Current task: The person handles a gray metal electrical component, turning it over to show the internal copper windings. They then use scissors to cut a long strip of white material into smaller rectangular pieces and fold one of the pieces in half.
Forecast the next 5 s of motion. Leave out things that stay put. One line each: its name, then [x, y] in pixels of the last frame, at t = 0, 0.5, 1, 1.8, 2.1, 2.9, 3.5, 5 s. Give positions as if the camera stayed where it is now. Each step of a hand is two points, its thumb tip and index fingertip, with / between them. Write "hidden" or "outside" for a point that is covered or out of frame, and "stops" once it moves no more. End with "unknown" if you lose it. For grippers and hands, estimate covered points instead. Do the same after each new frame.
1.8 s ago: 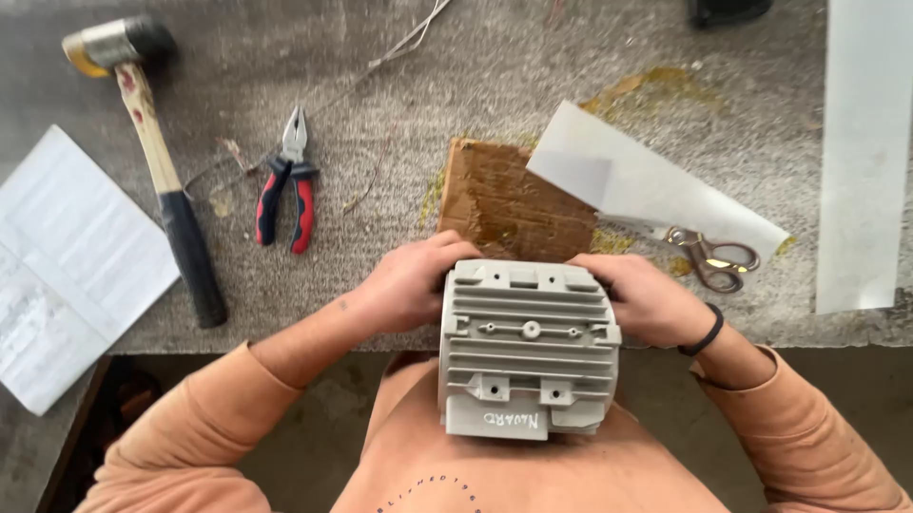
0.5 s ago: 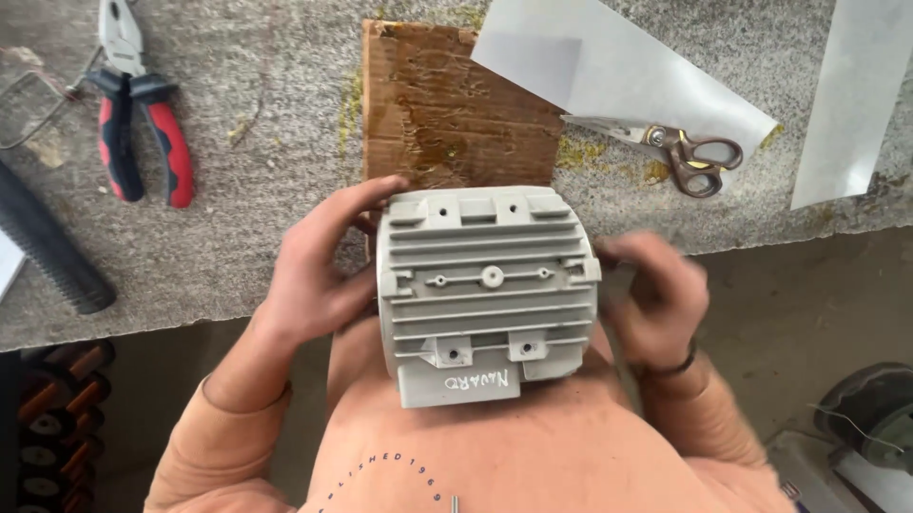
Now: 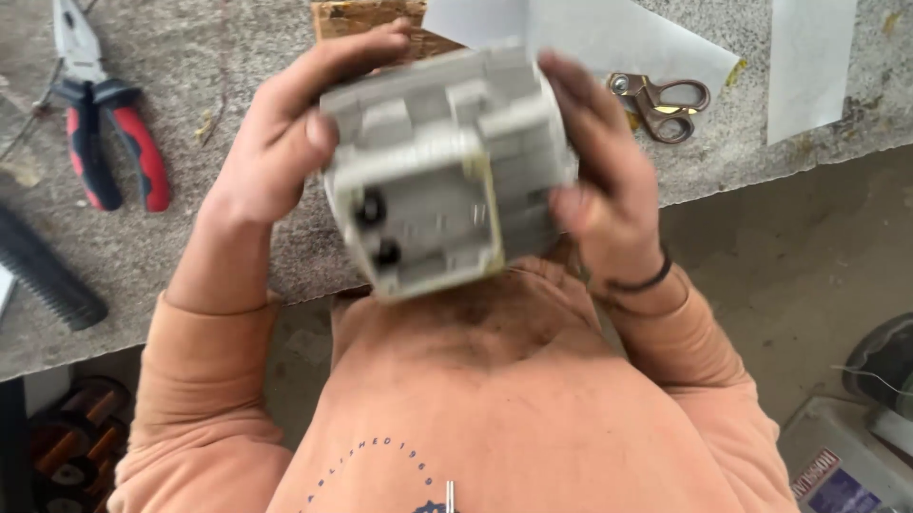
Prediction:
gray finned motor housing: [445, 168] [474, 125] [485, 114] [513, 101] [531, 76] [532, 89] [528, 100] [400, 213]
left hand: [320, 146]/[387, 66] [350, 239]/[316, 84] [391, 146]/[380, 36] [401, 74]/[379, 15] [451, 89]/outside [511, 110]/[454, 12] [506, 153]/[407, 9] [349, 249]/[272, 155]

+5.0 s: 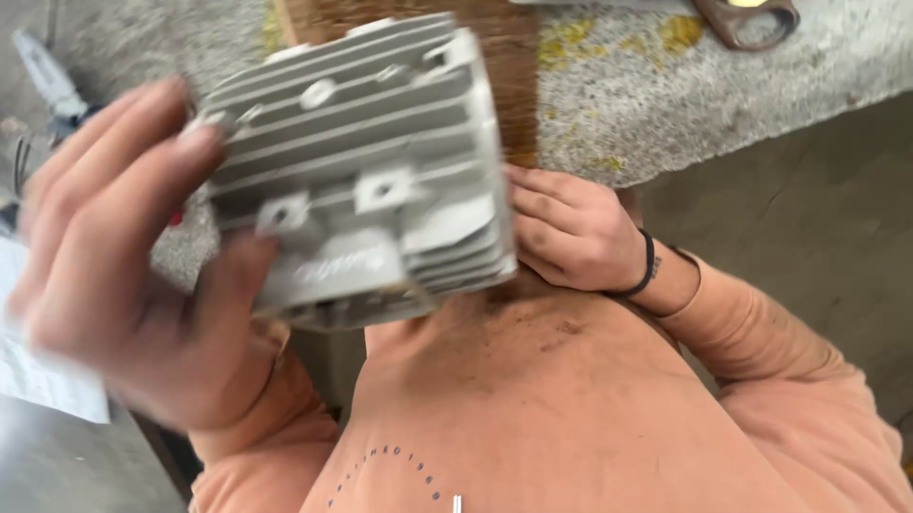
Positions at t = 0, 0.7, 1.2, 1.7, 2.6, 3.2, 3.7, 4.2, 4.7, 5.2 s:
gray finned motor housing: [357, 171] [388, 245] [397, 229] [403, 222] [399, 232] [390, 228] [395, 202] [439, 172] [467, 183] [467, 189]
left hand: [282, 212]/[214, 120] [388, 395]/[371, 393] [379, 374]/[368, 377] [368, 374]/[361, 372] [380, 349]/[394, 327] [379, 349]/[391, 329] [374, 342]/[368, 331] [407, 312]/[378, 285] [408, 307]/[387, 281] [410, 319]/[390, 288]
right hand: [511, 227]/[505, 203] [475, 178]/[459, 121] [487, 164]/[481, 112] [491, 162]/[491, 140] [501, 152]/[511, 126] [489, 143]/[525, 115] [480, 138]/[511, 100] [510, 117]/[545, 78] [549, 123]/[572, 79] [566, 113]/[565, 74]

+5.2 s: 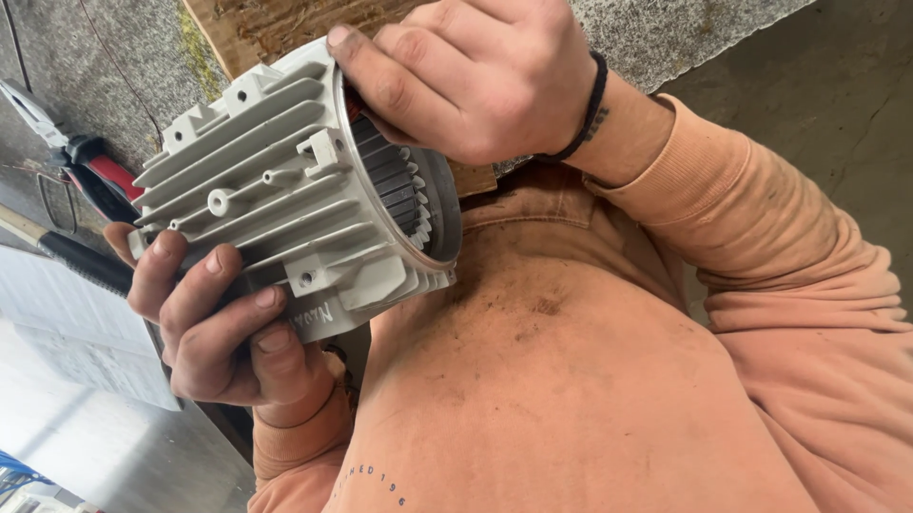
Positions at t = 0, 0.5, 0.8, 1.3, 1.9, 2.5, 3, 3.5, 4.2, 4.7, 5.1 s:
gray finned motor housing: [297, 192] [300, 192] [288, 192] [287, 192] [286, 190] [246, 194] [187, 153] [148, 178] [300, 315] [175, 398] [132, 371]
left hand: [265, 339]/[275, 308] [275, 336]/[284, 307] [261, 346]/[277, 315] [258, 352]/[277, 324] [257, 354]/[278, 326] [175, 327]/[204, 280] [54, 198]/[124, 120] outside/[5, 78] [279, 373]/[216, 315] [145, 402]/[157, 219] [74, 425]/[82, 230]
right hand: [402, 70]/[359, 30] [404, 81]/[346, 9] [414, 88]/[367, 34] [395, 111]/[385, 95] [411, 96]/[378, 92] [474, 202]/[474, 173] [444, 206]/[445, 185] [455, 245]/[438, 200] [388, 284]/[335, 161] [172, 402]/[82, 314] [213, 428]/[101, 258]

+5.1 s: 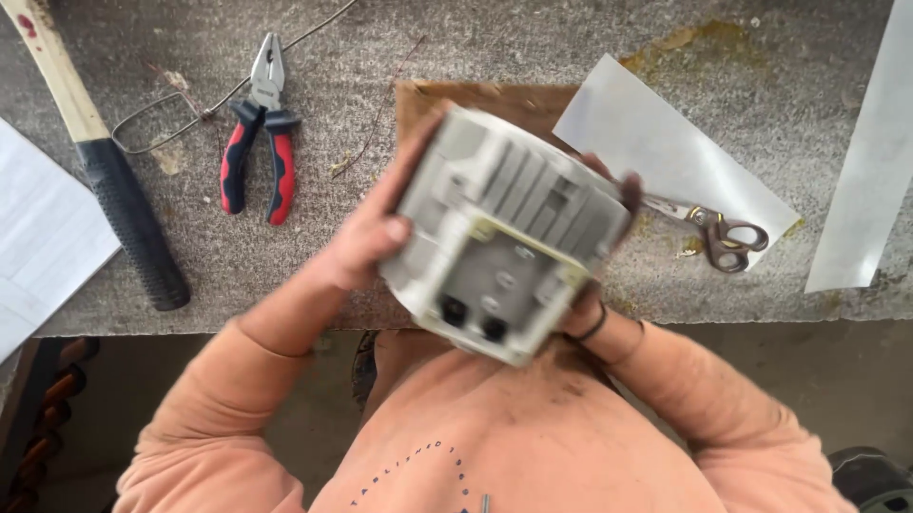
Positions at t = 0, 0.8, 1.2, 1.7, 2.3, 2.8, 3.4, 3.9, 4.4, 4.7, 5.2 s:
gray finned motor housing: [506, 231] [515, 29] stops
bronze-handled scissors: [706, 224] [706, 224] [706, 224] [688, 191] [684, 238] [851, 277] [813, 244] [696, 217] [743, 194] [907, 246] [815, 201]
long white insulation strip: [671, 154] [671, 154] [671, 154] [646, 127] [670, 128] [693, 205] [606, 248] [541, 278] [558, 261] [580, 248] [609, 215]
left hand: [402, 230]/[441, 114] [828, 282]/outside outside [645, 152]/[686, 79] [667, 141]/[681, 103] [656, 180]/[694, 137] [609, 242]/[642, 213] [543, 270]/[565, 232] [628, 352]/[651, 319] [709, 339]/[748, 274] [688, 279]/[716, 252]
right hand: [592, 295]/[639, 187] [636, 32]/outside [807, 78]/[821, 62] [704, 240]/[727, 218] [728, 290]/[730, 286] [777, 311]/[765, 292] [723, 281]/[758, 235] [649, 290]/[666, 252] [707, 284]/[714, 228] [797, 274]/[833, 242] [727, 240]/[753, 230]

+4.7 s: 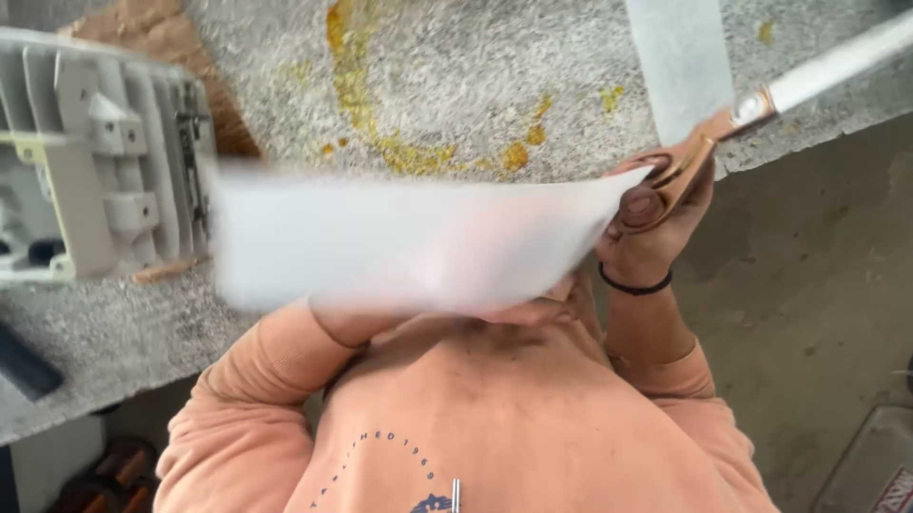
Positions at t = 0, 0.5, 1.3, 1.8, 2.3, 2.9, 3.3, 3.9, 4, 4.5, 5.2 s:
bronze-handled scissors: [742, 114] [648, 98] [630, 118] [537, 211] [530, 203] [536, 197] [538, 199] [538, 191] [537, 192] [537, 188] [552, 172]
long white insulation strip: [414, 242] [425, 205] [337, 200] [316, 141] [299, 177] [303, 181] [303, 183] [299, 175] [300, 168] [300, 159] [296, 178]
left hand: [557, 293]/[574, 211] [539, 230]/[553, 193] [512, 160]/[521, 152] [538, 148]/[537, 139] [538, 145]/[541, 146] [542, 149]/[545, 153] [543, 148]/[541, 159] [541, 154]/[541, 158] [539, 154]/[542, 149] [535, 154]/[534, 142] [523, 184]/[528, 173]
right hand: [644, 185]/[680, 135] [572, 173]/[603, 150] [561, 191]/[583, 171] [508, 271]/[523, 222] [497, 264]/[523, 214] [505, 262]/[523, 217] [508, 272]/[526, 219] [505, 259]/[526, 225] [507, 254]/[526, 225] [515, 240]/[526, 226] [521, 238]/[533, 217]

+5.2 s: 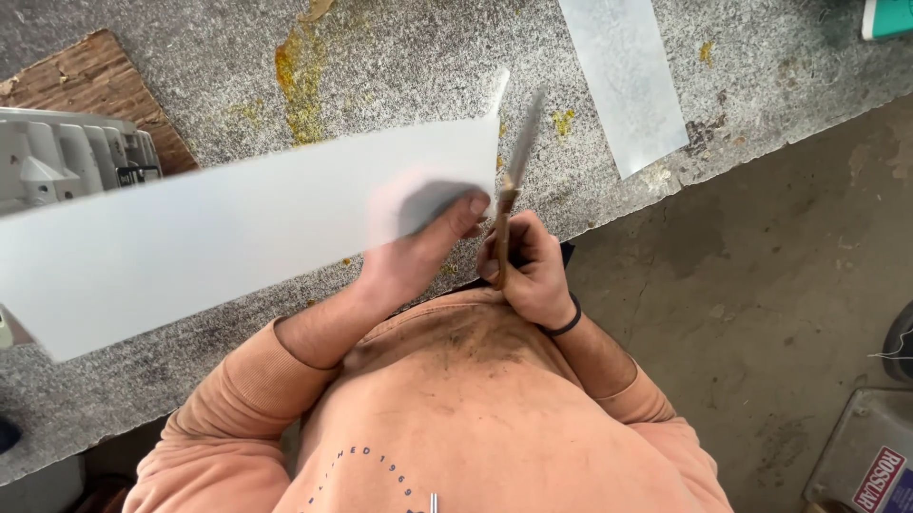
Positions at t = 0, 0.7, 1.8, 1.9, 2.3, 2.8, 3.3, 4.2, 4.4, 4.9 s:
bronze-handled scissors: [509, 192] [534, 183] [479, 219] [479, 219] [482, 215] [483, 207] [489, 204] [501, 183] [541, 179] [482, 207]
long white insulation strip: [254, 225] [232, 264] [233, 260] [234, 260] [247, 264] [246, 268] [255, 266] [239, 267] [278, 271] [212, 271]
left hand: [477, 213]/[482, 200] [447, 207]/[456, 190] [455, 169]/[464, 162] [456, 170]/[465, 164] [460, 176]/[477, 165] [459, 184]/[477, 171] [477, 192]/[492, 193] [450, 223]/[457, 209] [465, 267]/[469, 241] [417, 174]/[429, 161]
right hand: [486, 260]/[497, 238] [512, 242]/[508, 220] [456, 293]/[471, 237] [457, 291]/[471, 237] [461, 284]/[474, 241] [466, 266]/[476, 245] [466, 264]/[480, 240] [476, 257]/[487, 233] [483, 250]/[504, 221] [464, 283]/[473, 232]

